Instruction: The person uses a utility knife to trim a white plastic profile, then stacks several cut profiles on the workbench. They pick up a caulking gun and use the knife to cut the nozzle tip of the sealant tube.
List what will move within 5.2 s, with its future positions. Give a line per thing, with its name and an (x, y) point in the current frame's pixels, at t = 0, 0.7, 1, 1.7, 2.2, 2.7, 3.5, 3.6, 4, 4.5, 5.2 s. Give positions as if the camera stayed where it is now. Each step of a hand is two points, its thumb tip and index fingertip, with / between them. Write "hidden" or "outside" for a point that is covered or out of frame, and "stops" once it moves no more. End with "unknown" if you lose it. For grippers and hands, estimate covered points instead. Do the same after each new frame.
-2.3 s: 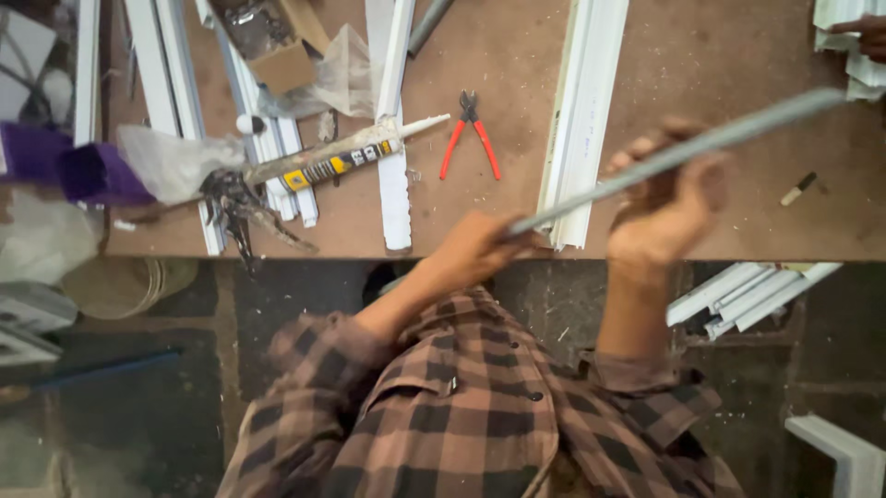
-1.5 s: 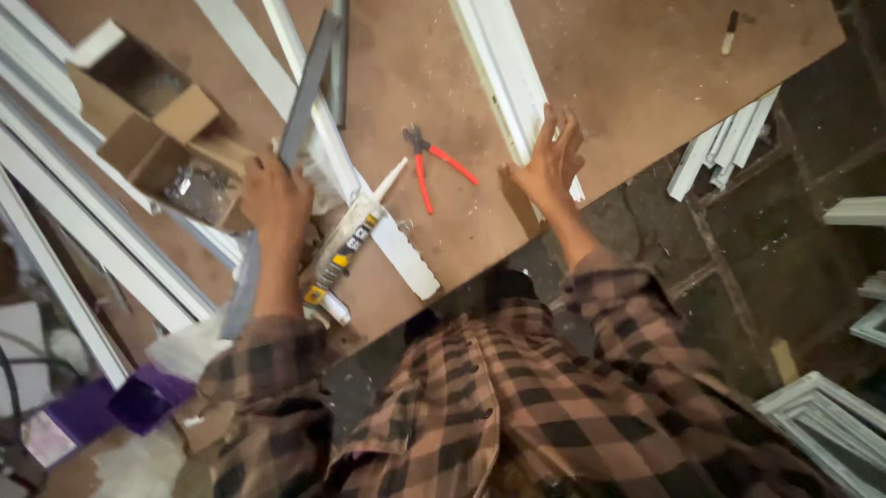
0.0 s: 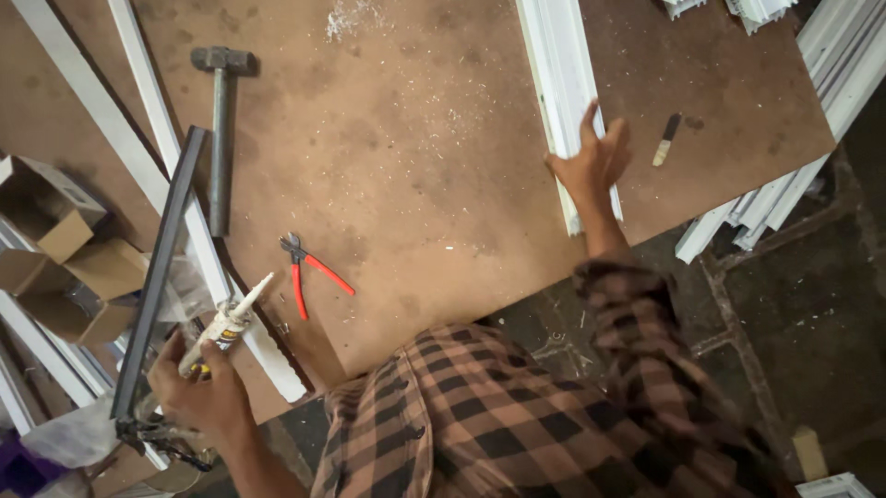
white plastic profile: (562, 80) (553, 32) (551, 29) (552, 30) (542, 36) (543, 45) (544, 32) (542, 32) (540, 34) (577, 33) hidden
left hand: (207, 346)/(180, 337) (207, 345)/(183, 341) (209, 332)/(181, 328) (228, 325)/(205, 317) (232, 309)/(212, 299) (243, 298)/(221, 286) (252, 297)/(232, 287) (254, 298)/(231, 287) (254, 296)/(235, 286) (263, 291)/(243, 279) (276, 329)/(262, 310)
right hand: (551, 158)/(594, 98) (541, 101)/(574, 34) (544, 103)/(571, 37) (546, 101)/(573, 36) (538, 104)/(564, 40) (540, 108)/(558, 52) (539, 108)/(562, 49) (539, 108)/(562, 49) (534, 118)/(558, 62) (534, 127)/(582, 74) (504, 314)/(536, 287)

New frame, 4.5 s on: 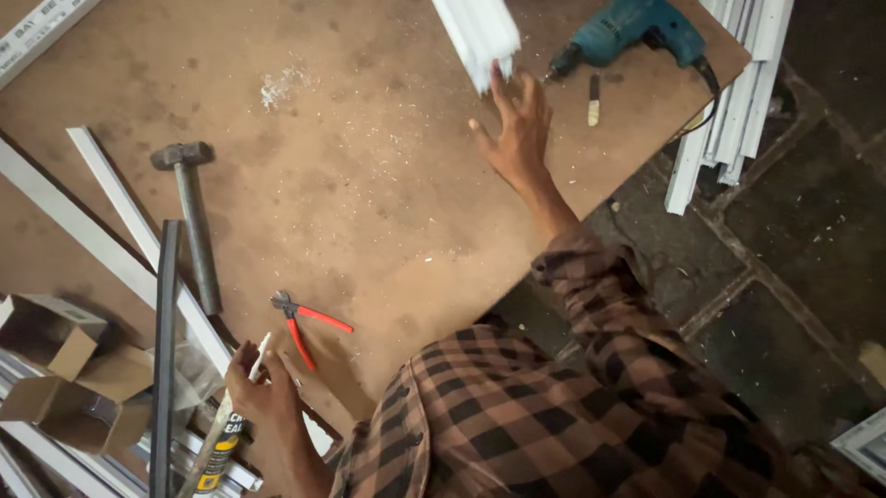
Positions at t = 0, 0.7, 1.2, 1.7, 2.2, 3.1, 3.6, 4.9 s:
left hand: (267, 350)/(245, 344) (288, 384)/(271, 370) (206, 442)/(189, 428) (289, 407)/(274, 391) (432, 337)/(421, 316) (270, 365)/(251, 361) (320, 324)/(298, 322) (358, 275)/(334, 273)
right hand: (471, 125)/(495, 64) (501, 306)/(522, 270) (456, 380)/(471, 354) (548, 342)/(565, 314) (656, 310)/(672, 284) (453, 11)/outside outside outside

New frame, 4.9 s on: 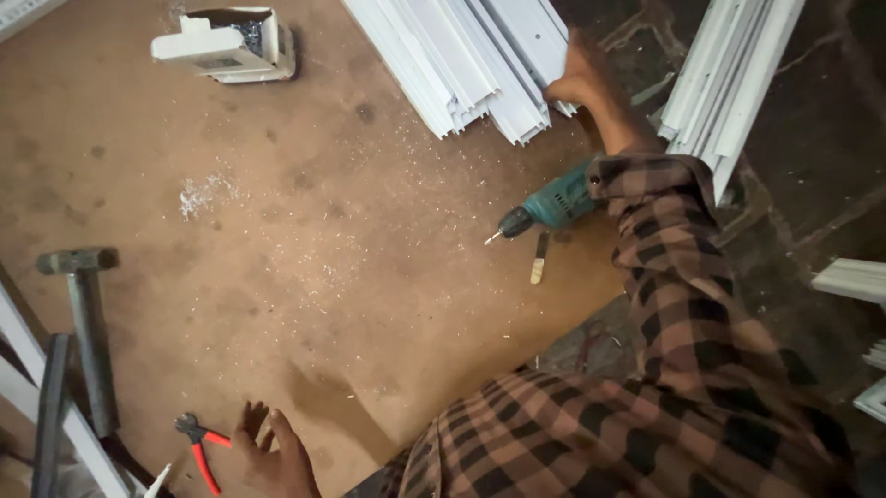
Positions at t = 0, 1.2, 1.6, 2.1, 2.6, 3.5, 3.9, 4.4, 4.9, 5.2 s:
white plastic profile: (533, 35) (566, 142) (559, 168) (569, 182) (580, 194) (540, 209) (446, 189) (381, 108) (350, 76) (350, 86)
left hand: (274, 412)/(249, 405) (449, 304)/(436, 272) (508, 293)/(505, 260) (571, 252)/(595, 260) (597, 274)/(602, 246) (592, 361)/(591, 323) (507, 276)/(510, 246) (437, 177)/(442, 148) (363, 158)/(343, 129) (326, 294)/(308, 265)
right hand: (537, 95)/(565, 17) (641, 242)/(577, 230) (642, 291)/(566, 278) (639, 365)/(572, 344) (662, 345)/(631, 313) (595, 437)/(625, 368) (531, 346)/(534, 270) (467, 247)/(457, 172) (400, 182)/(396, 103) (399, 177)/(387, 103)

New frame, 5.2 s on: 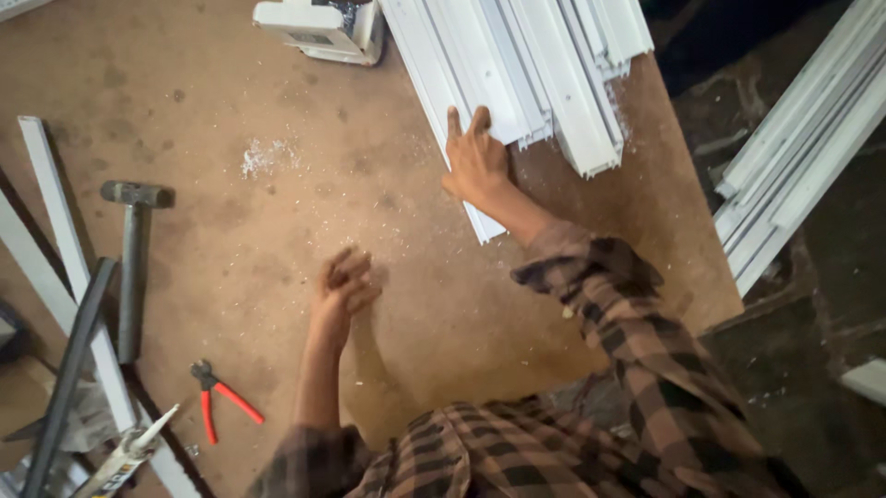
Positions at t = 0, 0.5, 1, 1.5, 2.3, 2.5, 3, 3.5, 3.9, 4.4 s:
white plastic profile: (431, 83) (455, 135) (451, 128) (434, 110) (439, 125) stops
white plastic profile: (485, 66) (485, 66) (485, 66) (485, 66) (509, 116) (506, 112) (499, 105) (492, 108) (532, 211) (530, 291)
left hand: (360, 278)/(348, 246) (353, 330)/(341, 301) (364, 336)/(348, 307) (360, 329)/(344, 299) (344, 340)/(327, 313) (335, 348)/(316, 323) (331, 352)/(312, 326) (326, 359)/(306, 337) (398, 328)/(388, 303) (550, 290)/(572, 285)
right hand: (455, 181)/(462, 107) (513, 218)/(534, 184) (493, 221)/(493, 216) (460, 185)/(462, 181) (497, 121)/(534, 131) (493, 110)/(506, 127) (505, 107)/(515, 126) (529, 156)/(543, 164) (593, 337)/(600, 343) (587, 450)/(585, 479)

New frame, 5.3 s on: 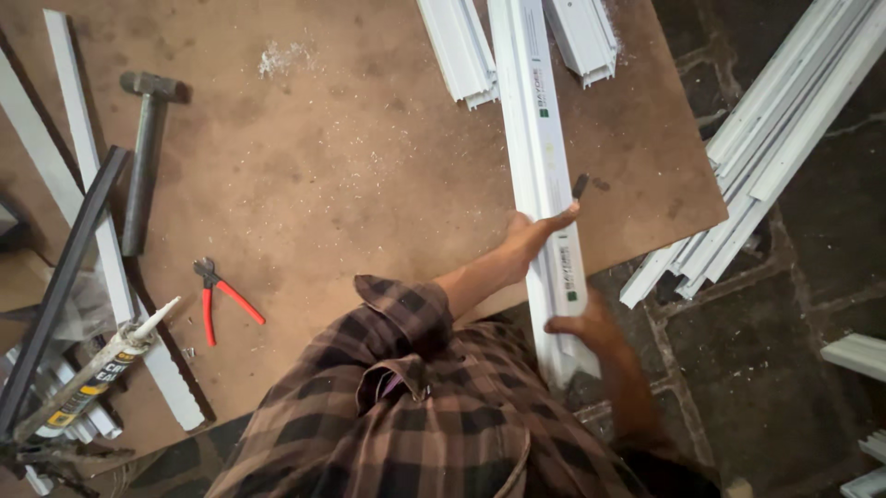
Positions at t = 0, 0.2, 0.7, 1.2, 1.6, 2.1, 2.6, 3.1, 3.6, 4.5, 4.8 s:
white plastic profile: (537, 159) (560, 164) (550, 155) (565, 130) (543, 68) outside outside outside outside outside outside
white plastic profile: (581, 37) (581, 37) (581, 37) (581, 37) (581, 37) (581, 37) (581, 37) (581, 37) (581, 37) (563, 15) outside
left hand: (575, 210)/(559, 214) (573, 193)/(576, 204) (525, 166)/(566, 184) (531, 134)/(579, 146) (541, 95)/(555, 115) (533, 60)/(517, 96) (462, 202)/(464, 203) (462, 213)/(460, 202) (407, 217)/(407, 208) (405, 224)/(403, 215) (392, 226)/(389, 217)
right hand: (550, 326)/(551, 284) (597, 341)/(600, 286) (572, 353)/(574, 317) (610, 307)/(600, 268) (585, 203)/(559, 186) (553, 145)/(566, 117) (503, 79)/(517, 56) (493, 48)/(514, 26) (513, 40)/(522, 30) (547, 70)/(601, 4) (550, 62)/outside

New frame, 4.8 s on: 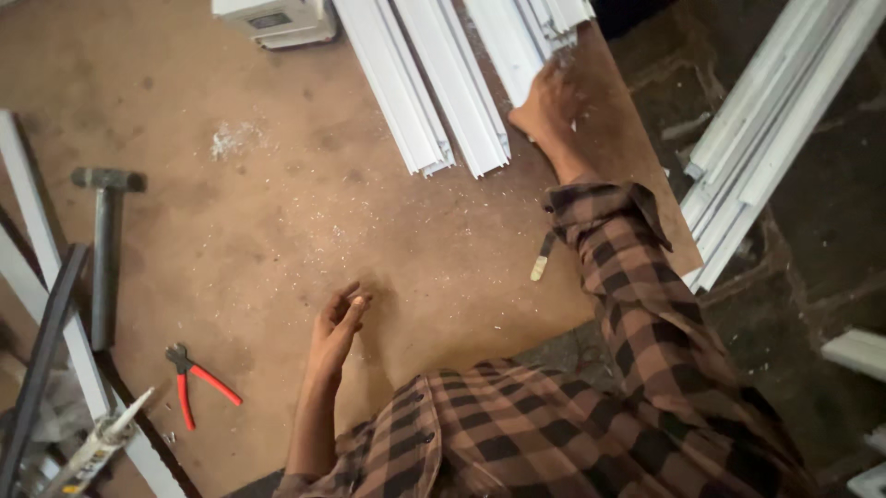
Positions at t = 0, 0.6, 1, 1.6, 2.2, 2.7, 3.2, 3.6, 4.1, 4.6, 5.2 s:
white plastic profile: (511, 53) (516, 61) (535, 119) (524, 122) (523, 68) (498, 32) (497, 47) (498, 54) stops
left hand: (359, 299)/(358, 284) (376, 285)/(374, 267) (492, 164)/(527, 183) (539, 148)/(548, 165) (552, 208)/(543, 205) (456, 266)/(454, 252) (444, 271)/(441, 253) (427, 273)/(422, 257) (378, 282)/(373, 266) (402, 283)/(395, 266) (370, 316)/(368, 301)
right hand: (510, 114)/(566, 38) (543, 145)/(567, 114) (623, 247)/(582, 222) (565, 272)/(578, 215) (556, 206)/(597, 144) (508, 126)/(554, 50) (507, 111)/(514, 53) outside outside (556, 194)/(562, 175) (540, 244)/(544, 226)

